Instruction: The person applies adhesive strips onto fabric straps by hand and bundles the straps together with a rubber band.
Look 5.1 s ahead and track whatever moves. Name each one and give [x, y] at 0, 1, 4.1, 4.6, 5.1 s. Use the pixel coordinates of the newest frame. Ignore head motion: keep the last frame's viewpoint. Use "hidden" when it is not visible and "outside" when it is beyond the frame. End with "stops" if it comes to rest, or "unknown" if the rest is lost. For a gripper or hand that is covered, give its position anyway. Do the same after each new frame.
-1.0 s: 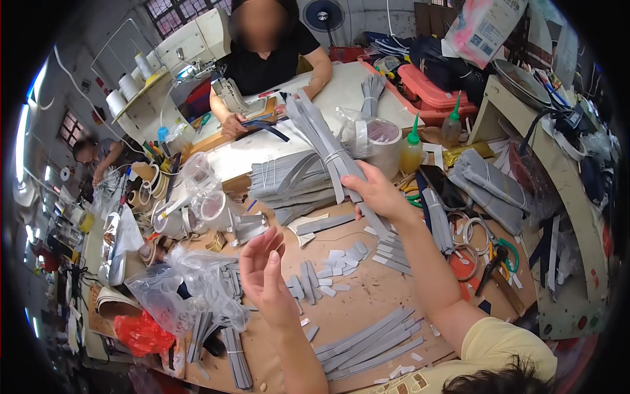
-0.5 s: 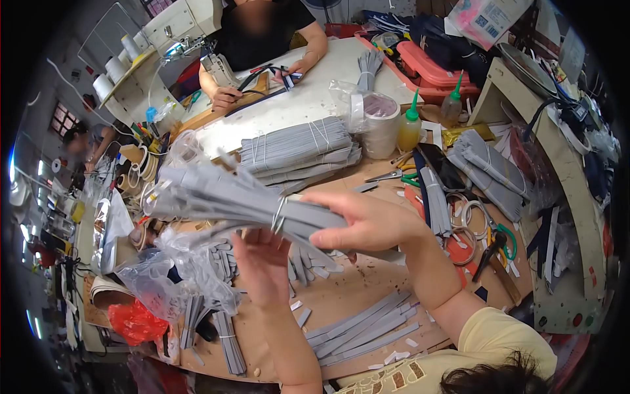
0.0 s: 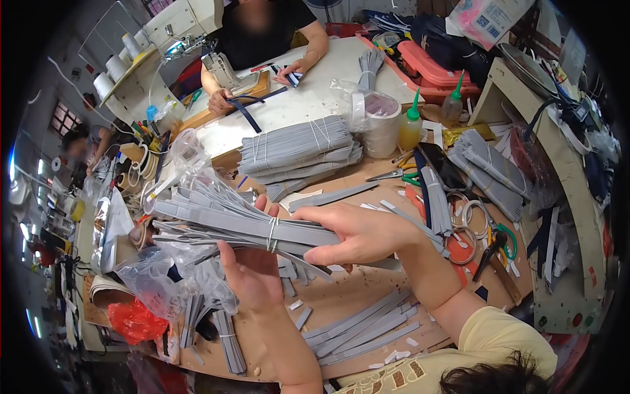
rubber-banded bundle of gray fabric straps: [270, 233] [270, 234] [332, 114] stops

